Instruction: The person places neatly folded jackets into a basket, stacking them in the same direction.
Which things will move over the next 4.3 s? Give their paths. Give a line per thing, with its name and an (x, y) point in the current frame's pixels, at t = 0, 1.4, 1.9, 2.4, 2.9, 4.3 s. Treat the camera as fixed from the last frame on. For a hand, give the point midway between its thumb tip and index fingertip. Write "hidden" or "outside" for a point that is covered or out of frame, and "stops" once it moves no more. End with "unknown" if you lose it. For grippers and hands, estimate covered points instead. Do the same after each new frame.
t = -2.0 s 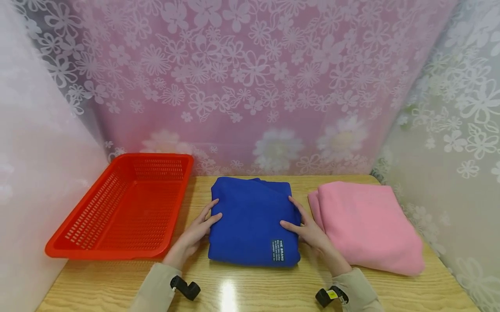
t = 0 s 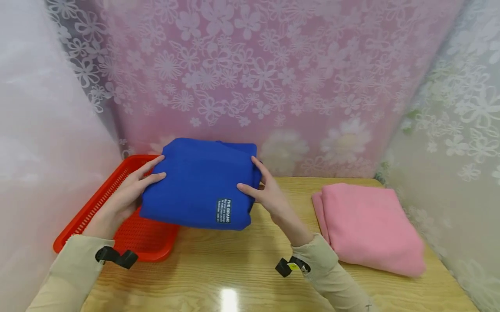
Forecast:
folded blue jacket: (201, 184) (132, 205) (143, 208) (146, 209) stops
left hand: (170, 163) (117, 184) (130, 191) (135, 196) (159, 185) (301, 198)
right hand: (251, 170) (178, 202) (183, 212) (178, 219) (201, 201) (353, 200)

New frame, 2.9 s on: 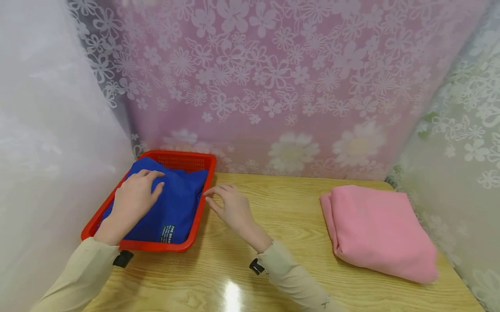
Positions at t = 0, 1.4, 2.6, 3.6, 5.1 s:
folded pink jacket: (378, 231) (378, 231) (380, 228) (362, 225) (328, 222)
left hand: (169, 180) (310, 197) (365, 224) (349, 223) (313, 222)
right hand: (210, 197) (364, 201) (405, 221) (387, 220) (351, 214)

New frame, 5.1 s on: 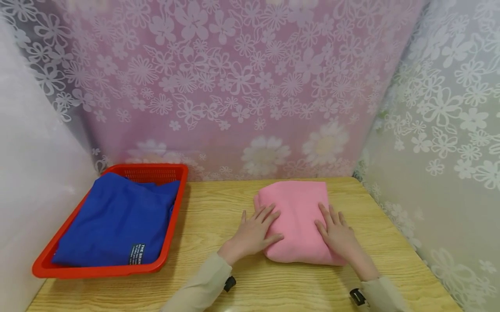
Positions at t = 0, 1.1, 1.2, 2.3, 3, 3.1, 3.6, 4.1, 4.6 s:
folded pink jacket: (298, 221) (275, 224) (273, 224) (252, 228) (254, 228) (254, 228) (254, 228) (254, 223) (255, 213)
left hand: (286, 222) (262, 224) (260, 224) (238, 223) (227, 216) (226, 215) (227, 215) (225, 210) (220, 199)
right hand: (322, 212) (299, 214) (298, 214) (276, 219) (289, 214) (288, 213) (287, 212) (292, 207) (297, 197)

